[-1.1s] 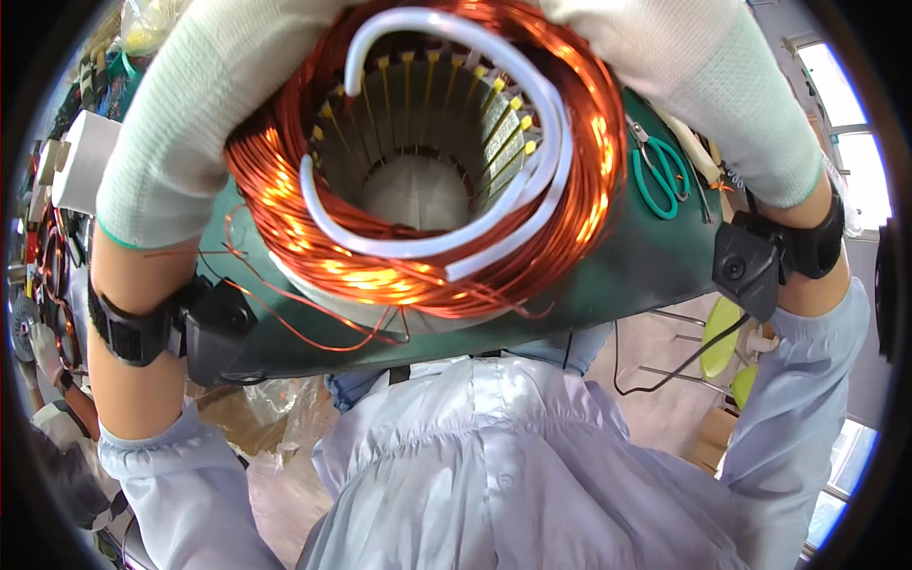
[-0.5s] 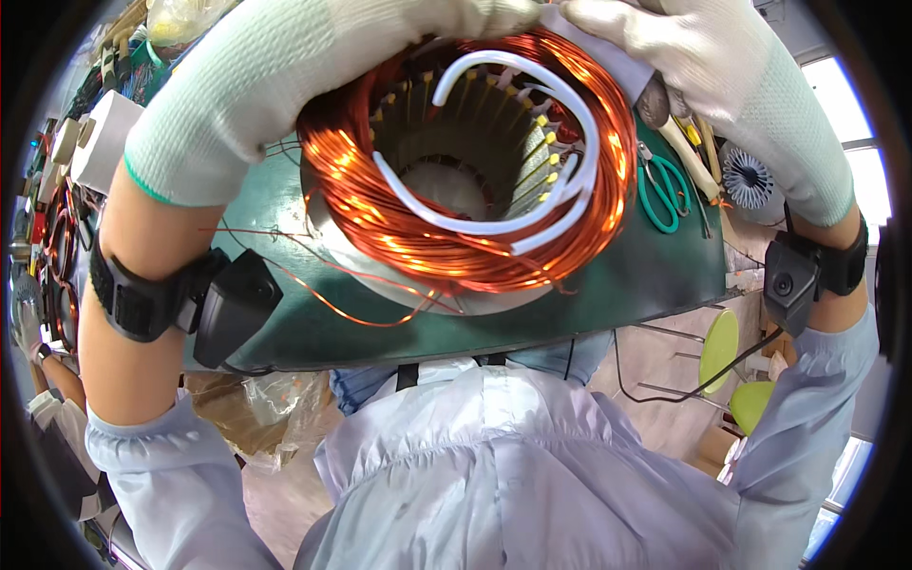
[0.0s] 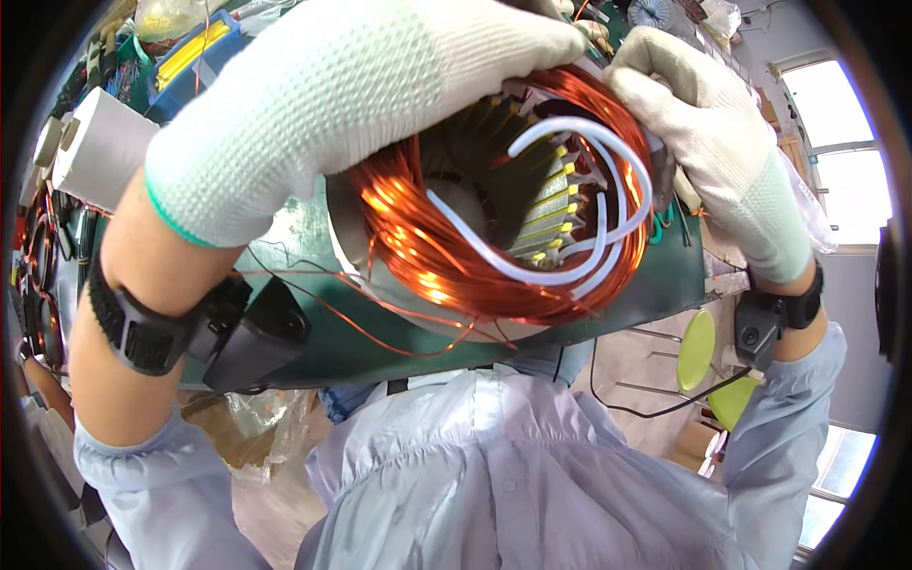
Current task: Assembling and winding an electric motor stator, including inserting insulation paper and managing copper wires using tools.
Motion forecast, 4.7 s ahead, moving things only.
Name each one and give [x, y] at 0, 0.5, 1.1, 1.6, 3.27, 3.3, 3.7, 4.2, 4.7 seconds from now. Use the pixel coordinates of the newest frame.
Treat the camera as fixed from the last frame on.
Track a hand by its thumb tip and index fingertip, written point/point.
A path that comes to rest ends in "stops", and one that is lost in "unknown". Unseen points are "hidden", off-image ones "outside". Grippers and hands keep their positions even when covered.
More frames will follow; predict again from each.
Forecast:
stator with copper windings: [492, 199] [482, 185] [500, 188] [476, 183] [492, 191] stops
white insulation paper piece: hidden hidden [546, 118] [525, 122] [609, 98] [611, 97] [600, 105] stops
black-handled metal tool: hidden hidden [619, 49] [619, 49] [707, 219] [706, 218] [798, 144] [706, 32] hidden
worn wooden stick with black patches: hidden hidden [643, 124] [640, 122] [672, 123] stops
left hand: [617, 35]/[552, 52] [522, 22]/[517, 28] [527, 25]/[493, 46] [496, 4]/[473, 37] [536, 28]/[519, 45] [536, 27]/[519, 44] [528, 24]/[513, 46] [532, 26]/[521, 46] [539, 40]/[520, 58]
right hand: [623, 86]/[620, 97] [602, 72]/[588, 85] [652, 226]/[655, 204] [577, 109]/[574, 94] [662, 210]/[660, 207] [678, 199]/[669, 201] [808, 108]/[755, 103] outside/[649, 18] unknown

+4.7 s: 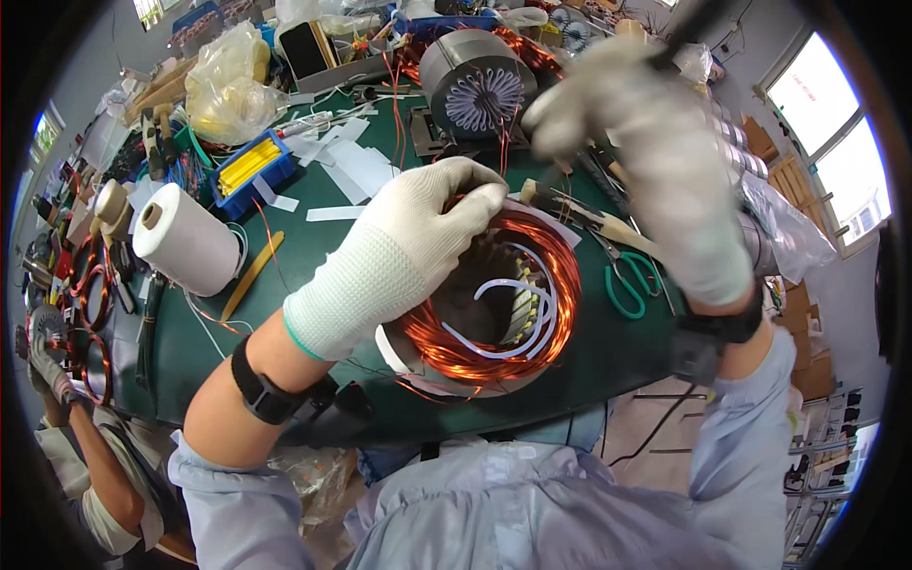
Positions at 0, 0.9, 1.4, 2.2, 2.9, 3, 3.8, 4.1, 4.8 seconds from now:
black-handled metal tool: [648, 68] [577, 167] [610, 172] [595, 175] [729, 254] [703, 259] [637, 160] [629, 175] [595, 126]
left hand: [497, 191]/[494, 198] [517, 198]/[486, 210] [524, 179]/[495, 212] [498, 173]/[498, 181] [498, 187]/[490, 200] [502, 185]/[493, 198] [507, 181]/[504, 193] [503, 179]/[499, 187] [515, 186]/[504, 197]
right hand: [616, 87]/[580, 92] [582, 210]/[576, 200] [578, 200]/[573, 195] [562, 203]/[555, 200] [733, 249]/[706, 237] [703, 268]/[676, 248] [609, 148]/[584, 164] [589, 164]/[564, 180] [543, 166]/[530, 172]

